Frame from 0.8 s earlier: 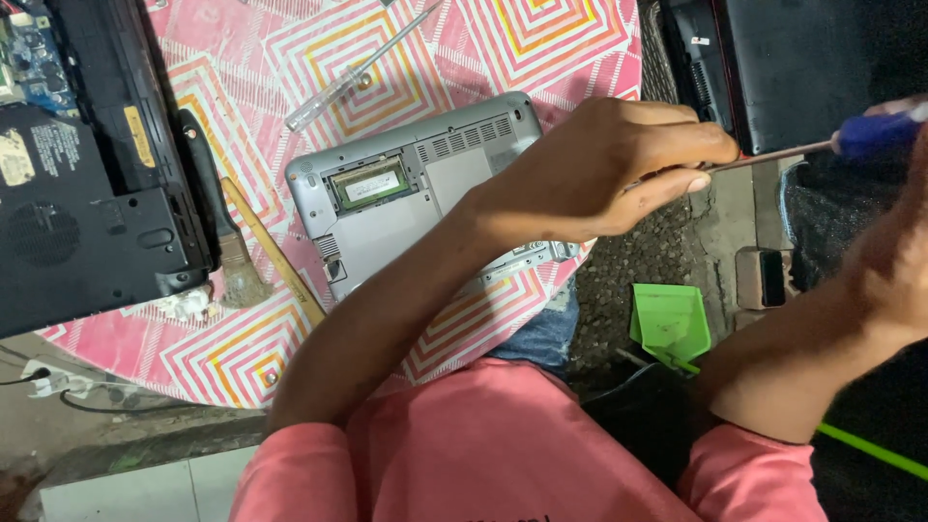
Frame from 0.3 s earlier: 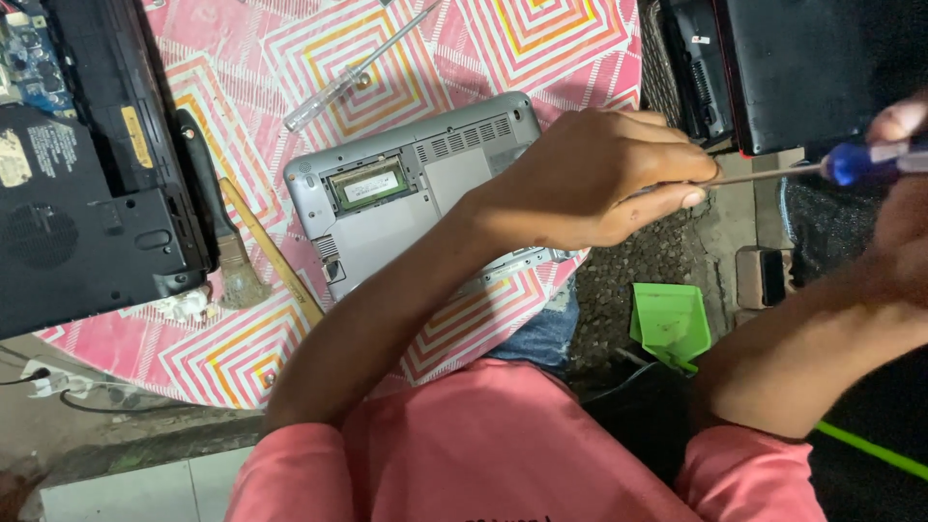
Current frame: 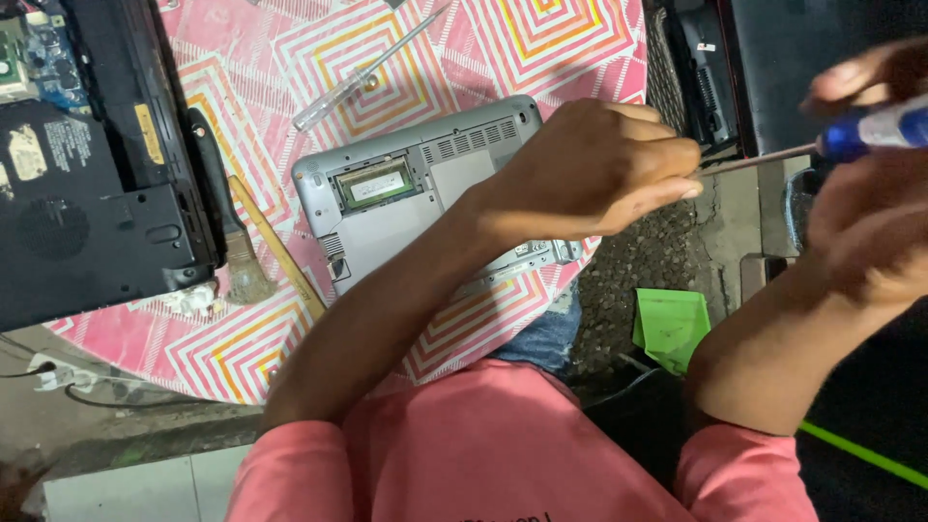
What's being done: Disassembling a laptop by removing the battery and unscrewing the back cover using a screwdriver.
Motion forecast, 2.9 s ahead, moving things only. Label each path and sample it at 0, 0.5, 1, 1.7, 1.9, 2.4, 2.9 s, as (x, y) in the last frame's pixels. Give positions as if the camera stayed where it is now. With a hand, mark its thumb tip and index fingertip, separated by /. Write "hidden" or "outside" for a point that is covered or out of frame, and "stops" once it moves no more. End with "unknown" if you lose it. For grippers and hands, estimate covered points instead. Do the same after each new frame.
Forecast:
long blue-handled screwdriver: (790, 154) (794, 127) (783, 133) (786, 134) (790, 154) (781, 139) (783, 155)
left hand: (695, 181)/(650, 186) (705, 176)/(671, 163) (697, 188)/(662, 154) (669, 177)/(648, 165) (682, 182)/(657, 178) (645, 187)/(610, 189) (652, 201)/(612, 193)
right hand: outside/(907, 35) (822, 124)/(863, 94) (740, 154)/(766, 106) (752, 163)/(771, 117) (886, 154)/(861, 129) (927, 145)/(830, 97) outside/(904, 96)

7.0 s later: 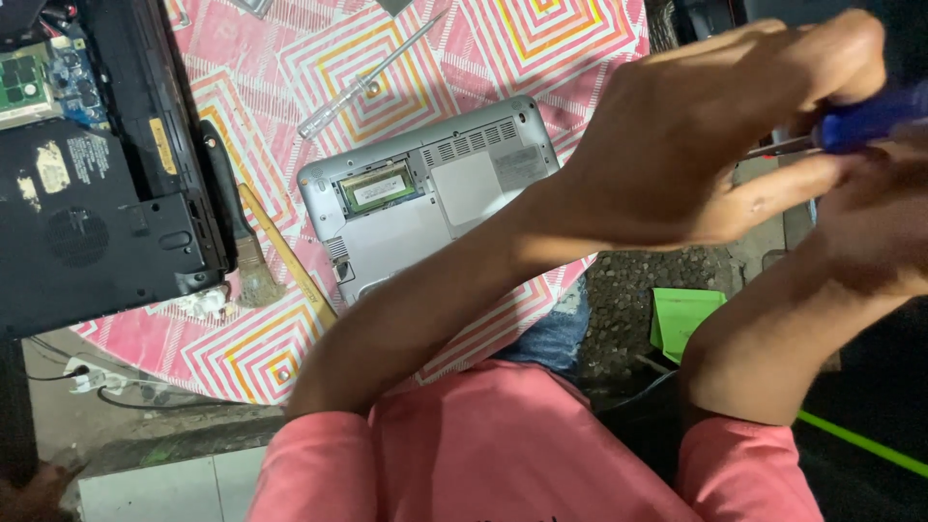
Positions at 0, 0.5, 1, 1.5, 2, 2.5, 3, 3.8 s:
long blue-handled screwdriver: (790, 146) (773, 147) (772, 139) (793, 148) (764, 140) (733, 132) (701, 99) (615, 102)
left hand: (867, 163)/(864, 72) (857, 155)/(863, 39) (864, 155)/(872, 83) (544, 185)/(563, 146) (525, 190)/(513, 199) (539, 173)/(539, 164) (352, 176)/(359, 163) (426, 286)/(381, 195)
right hand: (858, 101)/(866, 143) (910, 131)/(913, 48) (690, 223)/(710, 162) (734, 159)/(711, 156) (728, 148)/(705, 148) (669, 152)/(644, 154) (667, 129)/(645, 138) (610, 139)/(589, 156)

